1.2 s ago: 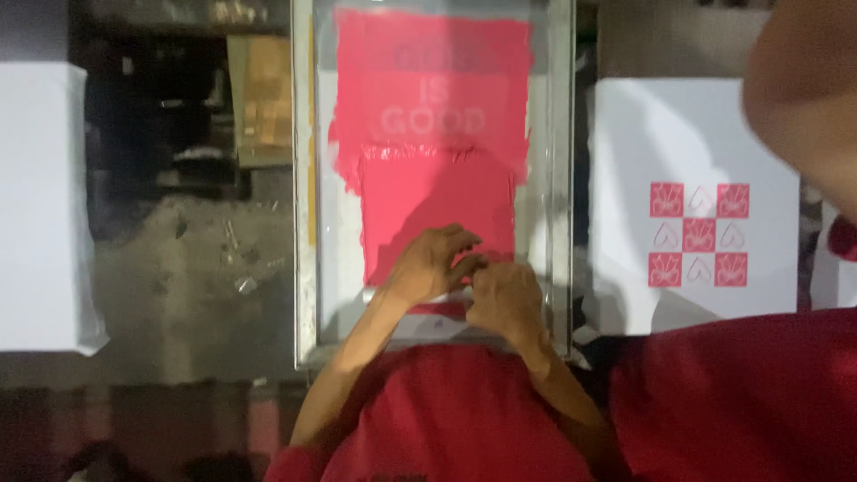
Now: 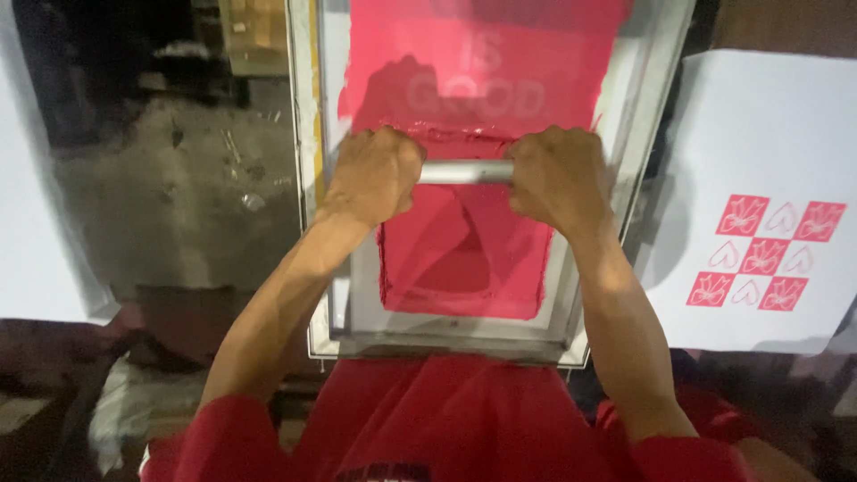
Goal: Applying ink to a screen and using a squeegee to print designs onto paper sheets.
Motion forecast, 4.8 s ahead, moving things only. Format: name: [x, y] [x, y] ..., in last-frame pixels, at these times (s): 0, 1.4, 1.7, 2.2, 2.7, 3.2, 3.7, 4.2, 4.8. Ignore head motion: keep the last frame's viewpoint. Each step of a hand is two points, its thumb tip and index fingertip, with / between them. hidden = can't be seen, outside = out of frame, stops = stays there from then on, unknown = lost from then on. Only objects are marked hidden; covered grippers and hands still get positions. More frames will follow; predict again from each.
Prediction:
metal squeegee: [466, 170] [478, 193] [476, 141] [468, 234] [462, 307] [485, 176] [475, 186] [465, 270] [462, 298]
left hand: [401, 193]/[398, 175] [410, 220]/[409, 197] [392, 151]/[401, 145] [397, 250]/[408, 239] [403, 313]/[411, 308] [413, 194]/[411, 166] [390, 184]/[404, 186] [399, 277]/[408, 270] [415, 310]/[415, 294]
right hand: [512, 192]/[524, 172] [529, 225]/[537, 213] [543, 170]/[540, 163] [519, 252]/[519, 241] [506, 324]/[504, 309] [533, 202]/[543, 189] [541, 206]/[528, 192] [506, 290]/[508, 271] [510, 320]/[512, 298]

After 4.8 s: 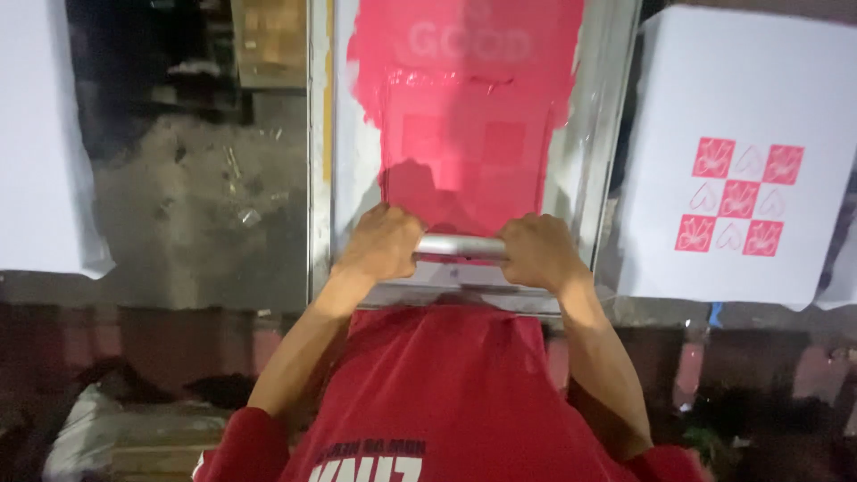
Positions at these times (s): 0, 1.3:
metal squeegee: [461, 246] [604, 176]
left hand: [413, 259]/[414, 243] [304, 109]/[298, 118]
right hand: [509, 265]/[509, 247] [576, 215]/[623, 216]

